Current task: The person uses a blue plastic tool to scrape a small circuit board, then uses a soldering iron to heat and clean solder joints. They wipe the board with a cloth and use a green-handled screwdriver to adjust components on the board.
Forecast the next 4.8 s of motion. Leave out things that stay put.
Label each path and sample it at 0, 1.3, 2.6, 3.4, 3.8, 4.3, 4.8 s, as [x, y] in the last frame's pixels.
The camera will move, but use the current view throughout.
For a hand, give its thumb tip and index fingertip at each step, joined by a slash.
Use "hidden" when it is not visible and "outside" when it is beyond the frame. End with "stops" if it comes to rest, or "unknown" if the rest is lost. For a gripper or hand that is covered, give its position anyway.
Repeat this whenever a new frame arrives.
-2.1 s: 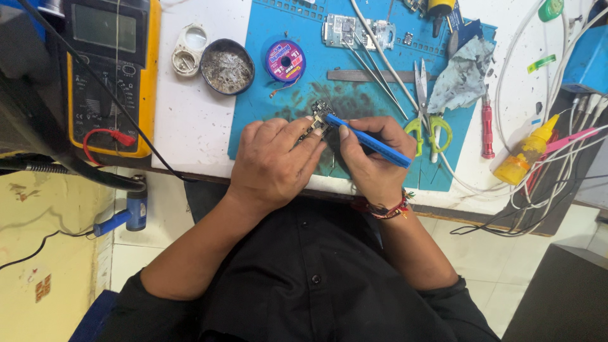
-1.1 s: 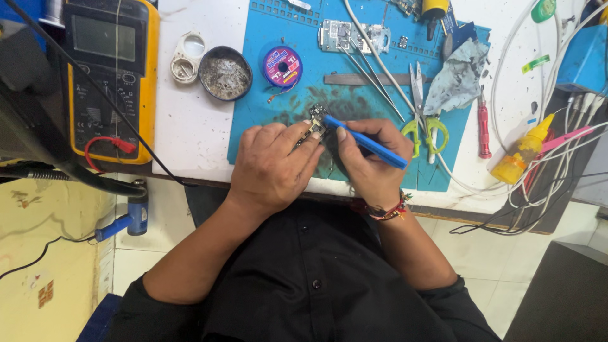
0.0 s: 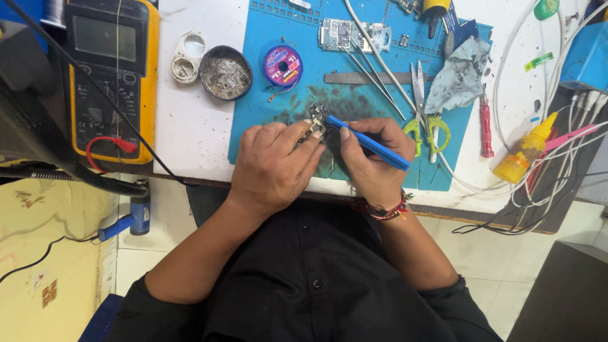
blue plastic tool: [369, 143] [375, 145] [343, 179] [5, 333] [227, 142] [272, 127] [271, 126]
soldering iron with dark gray handle: hidden hidden hidden hidden [428, 169] [414, 207] [370, 181]
left hand: [321, 150]/[316, 134] [322, 152]/[319, 133] [313, 197]/[317, 156] [100, 274]/[62, 261] [272, 146]/[260, 133] [304, 132]/[298, 125] [302, 127]/[293, 122]
right hand: [346, 128]/[354, 126] [356, 133]/[365, 125] [310, 192]/[317, 174] outside [405, 143]/[409, 133] [387, 177]/[388, 170] [344, 152]/[351, 146]

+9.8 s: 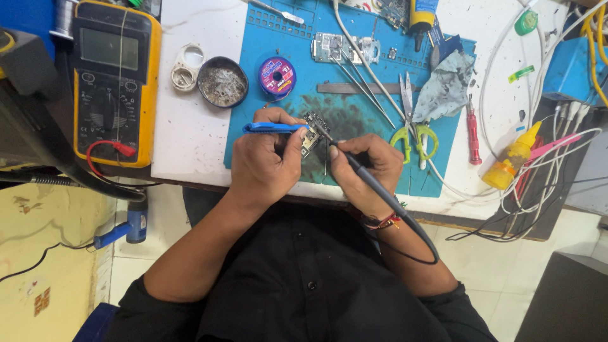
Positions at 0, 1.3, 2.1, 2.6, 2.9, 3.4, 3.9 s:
blue plastic tool: [276, 127] [277, 130] [271, 129] [242, 134] [253, 128] [280, 128] [282, 128]
soldering iron with dark gray handle: [366, 177] [382, 179] [363, 177] [342, 159] [341, 160] [373, 191] [370, 188]
left hand: [303, 129]/[296, 124] [303, 129]/[297, 126] [299, 131]/[289, 126] [279, 131]/[258, 122] [289, 129]/[274, 117] [309, 133]/[302, 127] [311, 133]/[302, 128]
right hand: [333, 147]/[342, 146] [349, 140]/[356, 139] [335, 143]/[334, 127] [315, 149]/[320, 109] [316, 136]/[339, 106] [343, 160]/[353, 155] [340, 159]/[348, 157]

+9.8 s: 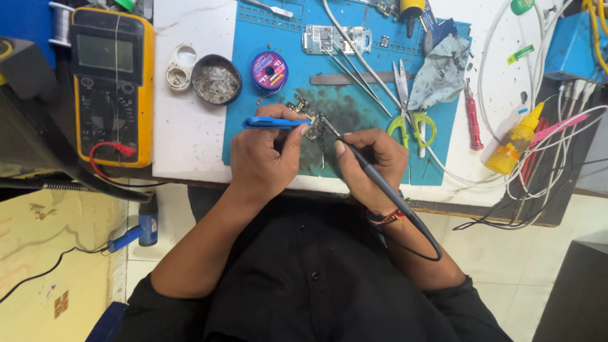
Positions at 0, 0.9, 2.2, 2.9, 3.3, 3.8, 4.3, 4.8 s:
blue plastic tool: [277, 123] [161, 79] [190, 87] [208, 102] [279, 117] [282, 121] [285, 127] [286, 127]
round dark flux tin: [216, 80] [216, 80] [228, 92] [228, 84] stops
left hand: [304, 125]/[298, 122] [207, 75]/[193, 67] [229, 87]/[217, 89] [249, 99]/[238, 93] [308, 119]/[302, 116] [311, 121]/[303, 117] [312, 123]/[304, 122] [313, 123]/[305, 122]

